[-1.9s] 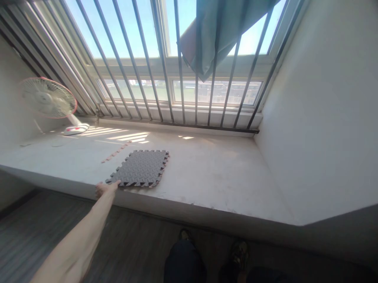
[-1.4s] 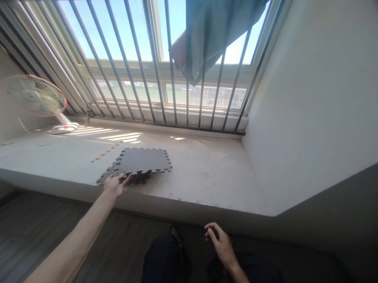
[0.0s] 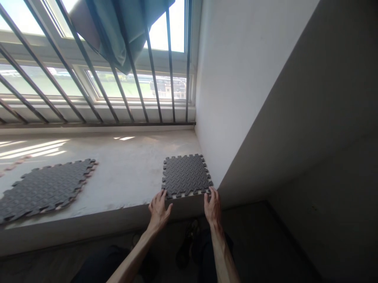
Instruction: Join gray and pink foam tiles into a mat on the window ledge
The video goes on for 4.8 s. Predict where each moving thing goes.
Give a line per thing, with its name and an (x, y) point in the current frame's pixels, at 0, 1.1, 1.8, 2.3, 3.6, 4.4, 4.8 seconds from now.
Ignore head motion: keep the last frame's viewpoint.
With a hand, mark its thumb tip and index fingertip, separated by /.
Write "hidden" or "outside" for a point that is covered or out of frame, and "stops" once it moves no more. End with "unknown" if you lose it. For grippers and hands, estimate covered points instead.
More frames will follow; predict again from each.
gray foam tile: (47, 189) (43, 190) (114, 192) (132, 191) (135, 181) (138, 184) (138, 184)
left hand: (169, 202)/(167, 191) (73, 203)/(67, 200) (138, 209)/(140, 208) (100, 215)/(91, 211) (155, 207)/(159, 191) (155, 207)/(158, 189) (146, 207)/(147, 189)
right hand: (208, 194)/(209, 187) (183, 199)/(182, 198) (145, 201)/(151, 194) (154, 198)/(161, 190) (162, 203)/(158, 193) (158, 173)/(164, 164) (159, 170)/(165, 161)

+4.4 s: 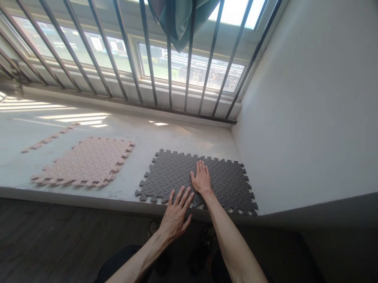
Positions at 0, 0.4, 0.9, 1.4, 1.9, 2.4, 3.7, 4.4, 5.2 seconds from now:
pink foam tile: (89, 161) (89, 161) (89, 161) (88, 162) (95, 165) (188, 155) (218, 146) stops
left hand: (188, 212)/(194, 193) (180, 210)/(183, 190) (41, 181)/(10, 186) (47, 181)/(35, 181) unknown
right hand: (191, 172)/(198, 162) (192, 167)/(199, 159) (141, 187)/(138, 176) (96, 187)/(107, 173) (124, 176)/(137, 167) (217, 170)/(219, 166) (230, 164)/(232, 158) (231, 165)/(234, 159) (226, 167)/(231, 159)

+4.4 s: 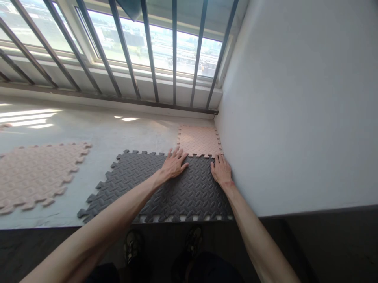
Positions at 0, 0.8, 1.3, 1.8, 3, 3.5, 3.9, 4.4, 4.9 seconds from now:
pink foam tile: (39, 174) (39, 174) (39, 174) (39, 174) (39, 174) (46, 174) (23, 177) (124, 141) (156, 140)
left hand: (188, 163)/(188, 153) (206, 170)/(202, 154) (210, 167)/(207, 156) (194, 170)/(186, 156) (43, 203)/(34, 190) outside unknown
right hand: (212, 162)/(216, 155) (207, 164)/(213, 155) (210, 164)/(216, 156) (210, 165)/(214, 156) (202, 208)/(202, 190) (125, 208)/(124, 190) (44, 196)/(66, 179) (142, 156)/(151, 148) (173, 151)/(177, 147)

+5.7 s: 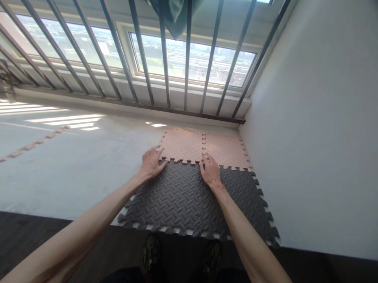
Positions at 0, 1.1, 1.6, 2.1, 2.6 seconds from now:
left hand: (167, 162)/(165, 150) (183, 173)/(184, 161) (183, 172)/(184, 161) (182, 172)/(184, 160) (184, 194)/(181, 177)
right hand: (200, 164)/(200, 157) (191, 161)/(198, 152) (195, 143)/(202, 137) (193, 145)/(202, 138) (195, 178)/(201, 166)

